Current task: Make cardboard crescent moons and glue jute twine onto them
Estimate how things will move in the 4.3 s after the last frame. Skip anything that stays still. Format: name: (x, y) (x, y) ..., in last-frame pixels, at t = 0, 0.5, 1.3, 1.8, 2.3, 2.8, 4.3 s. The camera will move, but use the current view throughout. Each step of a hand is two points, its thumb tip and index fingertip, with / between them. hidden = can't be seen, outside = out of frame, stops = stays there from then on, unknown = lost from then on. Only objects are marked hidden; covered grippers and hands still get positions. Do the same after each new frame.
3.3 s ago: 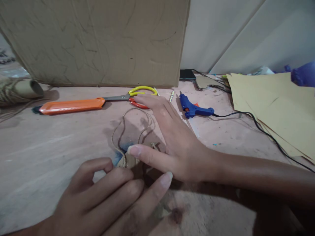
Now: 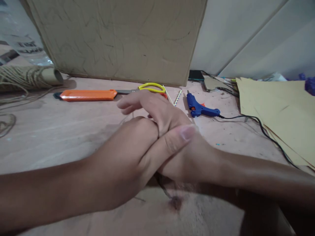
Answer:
left hand: (185, 118)/(169, 154) (169, 101)/(154, 114) (161, 126)/(179, 109) (155, 120)/(161, 111) (159, 130)/(157, 132) (140, 98)/(145, 112) (130, 130)/(151, 124)
right hand: (138, 150)/(113, 116) (145, 127)/(138, 74) (139, 139)/(134, 132) (155, 125)/(139, 118) (154, 129)/(136, 125) (154, 137)/(138, 124) (198, 104)/(193, 94)

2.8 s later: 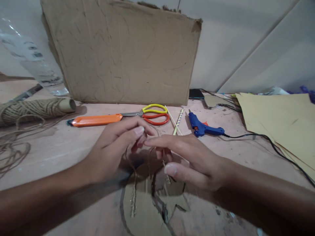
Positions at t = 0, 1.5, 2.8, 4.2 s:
blue hot glue gun: (198, 127) (198, 127) (199, 134) (186, 147)
cardboard crescent moon with star and twine loop: (142, 203) (142, 203) (142, 197) (142, 197)
left hand: (146, 128)/(150, 140) (136, 157)/(156, 151) (129, 131)/(129, 140) (131, 131)/(129, 141)
right hand: (160, 173)/(144, 155) (202, 125)/(196, 116) (188, 139)/(189, 132) (183, 156)/(188, 159)

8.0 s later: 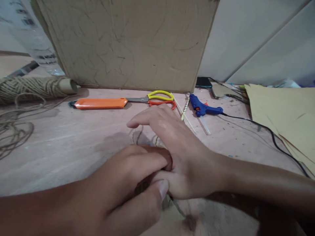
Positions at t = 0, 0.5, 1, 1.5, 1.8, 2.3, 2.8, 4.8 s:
blue hot glue gun: (199, 107) (199, 107) (199, 107) (198, 107) (197, 107) (207, 130) (201, 141) (213, 104)
cardboard crescent moon with star and twine loop: hidden hidden (136, 190) (148, 183) stops
yellow patterned pencil: (185, 110) (185, 110) (185, 110) (185, 110) (186, 114) (189, 115) stops
left hand: (171, 180)/(147, 205) (157, 184)/(146, 202) (159, 178)/(144, 194) (133, 121)/(132, 135) (133, 119)/(131, 136) (134, 120)/(133, 136) (131, 121)/(130, 136) (145, 127)/(142, 141)
right hand: (151, 166)/(131, 138) (153, 166)/(131, 140) (137, 187)/(128, 134) (211, 110)/(206, 105) (204, 113)/(196, 105) (191, 144)/(196, 140) (193, 149)/(191, 147) (202, 116)/(209, 101)

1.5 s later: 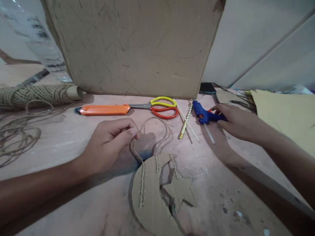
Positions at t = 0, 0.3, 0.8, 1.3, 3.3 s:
blue hot glue gun: (202, 113) (201, 113) (211, 140) (205, 151) (218, 110)
yellow patterned pencil: (186, 120) (189, 122) (193, 122) stops
left hand: (135, 129)/(134, 143) (135, 126)/(133, 143) (136, 128)/(135, 144) (133, 129)/(132, 144) (147, 135)/(144, 149)
right hand: (216, 117)/(210, 111) (209, 120)/(200, 111) (194, 155)/(199, 150) (196, 159)/(194, 158) (206, 123)/(214, 108)

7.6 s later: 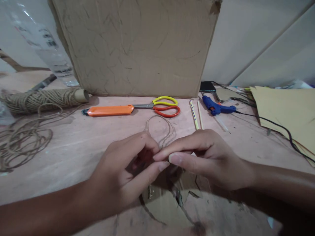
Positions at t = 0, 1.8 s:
right hand: (161, 164)/(149, 166) (167, 133)/(172, 140)

